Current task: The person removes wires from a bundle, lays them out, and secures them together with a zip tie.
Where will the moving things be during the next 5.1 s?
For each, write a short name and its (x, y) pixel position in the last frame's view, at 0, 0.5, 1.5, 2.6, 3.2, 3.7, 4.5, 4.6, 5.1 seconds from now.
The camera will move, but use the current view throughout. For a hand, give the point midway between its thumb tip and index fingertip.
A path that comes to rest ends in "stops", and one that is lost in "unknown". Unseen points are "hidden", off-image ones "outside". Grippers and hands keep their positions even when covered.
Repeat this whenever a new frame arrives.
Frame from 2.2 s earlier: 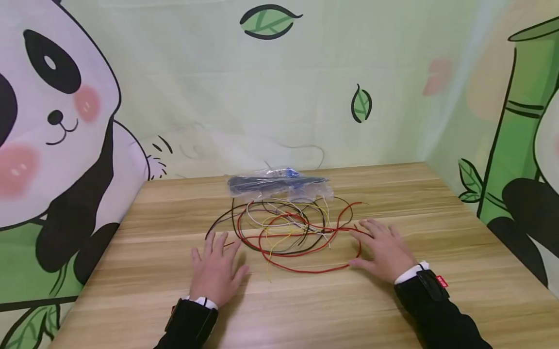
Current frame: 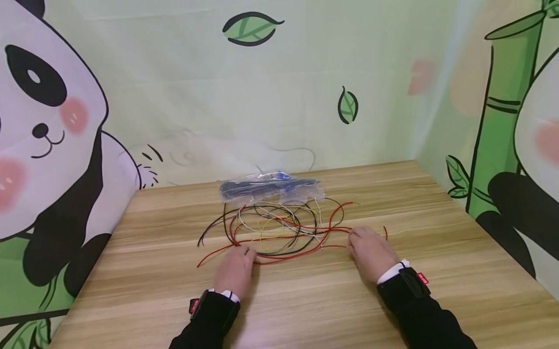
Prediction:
red wire: (299, 254) (297, 246) (295, 238) (296, 289) (296, 291) (300, 294) stops
left hand: (250, 251) (244, 249) (218, 247) (215, 280) (215, 279) (215, 273) (198, 245) (199, 244) (208, 247)
right hand: (341, 241) (355, 224) (365, 224) (372, 257) (371, 254) (369, 242) (378, 227) (374, 225) (328, 232)

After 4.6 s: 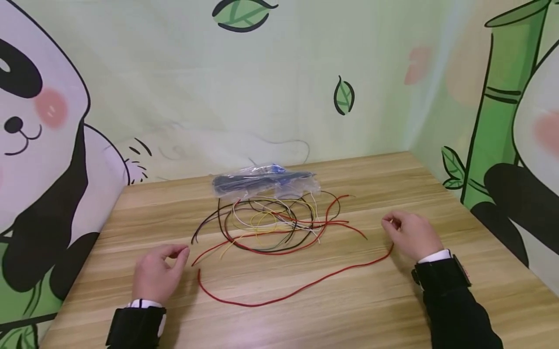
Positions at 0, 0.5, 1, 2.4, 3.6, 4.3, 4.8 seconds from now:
red wire: (285, 252) (285, 252) (281, 253) (275, 233) (276, 225) (283, 223) (292, 233)
left hand: (192, 243) (202, 245) (228, 252) (237, 234) (207, 230) (202, 237) (200, 246)
right hand: (372, 219) (325, 227) (299, 243) (308, 226) (332, 210) (352, 202) (369, 203)

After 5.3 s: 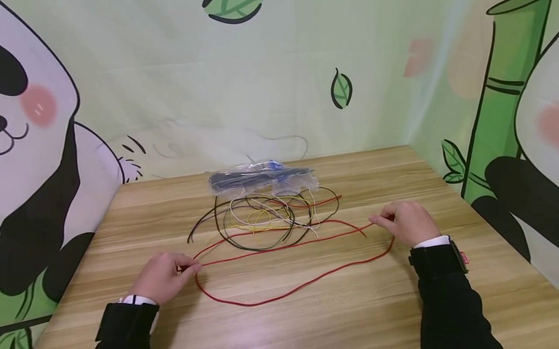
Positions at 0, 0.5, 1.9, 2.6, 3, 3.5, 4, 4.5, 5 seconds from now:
red wire: (291, 245) (293, 259) (298, 265) (302, 267) stops
left hand: (205, 260) (206, 267) (212, 272) (210, 265) (190, 237) (202, 240) (202, 243) (225, 237) (268, 249)
right hand: (366, 219) (367, 229) (362, 235) (361, 229) (361, 214) (319, 217) (305, 223) (299, 228) (272, 251)

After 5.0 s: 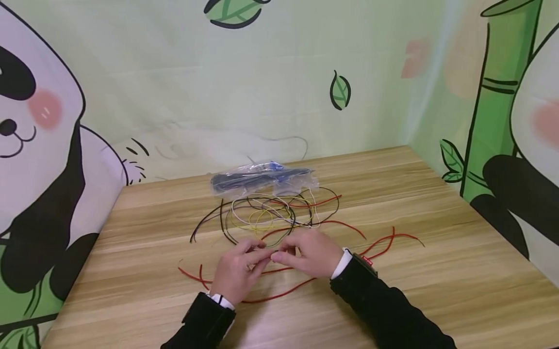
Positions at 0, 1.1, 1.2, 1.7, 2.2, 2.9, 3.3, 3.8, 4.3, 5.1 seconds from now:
red wire: (279, 231) (275, 249) (276, 248) (279, 242) (285, 234) (292, 225) (292, 224) (293, 224) (296, 250) (297, 265)
left hand: (269, 248) (247, 247) (243, 246) (233, 242) (229, 239) (218, 236) (210, 235) (203, 236) (210, 255) (216, 267)
right hand: (273, 250) (296, 244) (299, 242) (318, 234) (338, 223) (360, 209) (367, 205) (376, 202) (378, 222) (378, 237)

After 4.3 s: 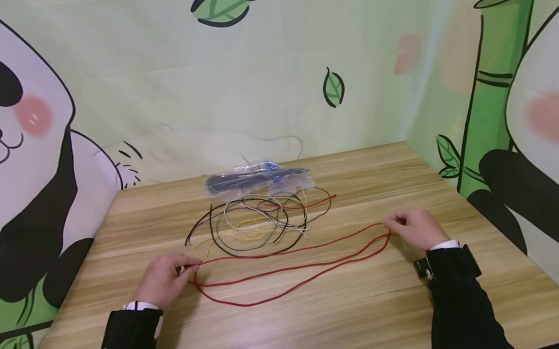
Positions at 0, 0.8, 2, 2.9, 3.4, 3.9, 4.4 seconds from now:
red wire: (292, 251) (293, 265) (292, 259) (292, 265) (292, 260) stops
left hand: (204, 257) (211, 270) (211, 279) (211, 281) (213, 283) (218, 283) (219, 287)
right hand: (374, 221) (375, 235) (371, 237) (370, 234) stops

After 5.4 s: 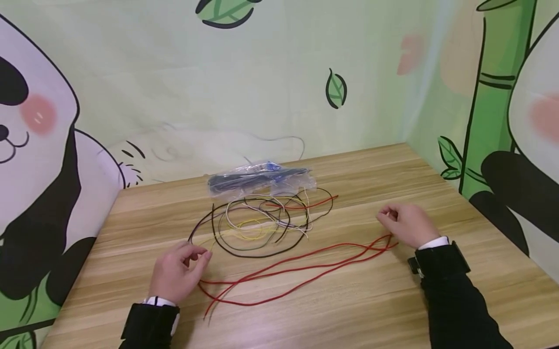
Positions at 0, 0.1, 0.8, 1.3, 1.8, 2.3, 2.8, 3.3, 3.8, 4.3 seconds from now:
black wire: (245, 200) (245, 200) (245, 200) (245, 200) (245, 200) (243, 201) (241, 204) (251, 225) (264, 205) (278, 195)
left hand: (212, 247) (211, 245) (217, 240) (216, 243) (215, 243) (225, 241) (261, 229) (254, 227) (235, 219) (226, 219)
right hand: (367, 213) (360, 210) (285, 233) (275, 235) (282, 238) (271, 223) (267, 208) (271, 200) (302, 178) (340, 159)

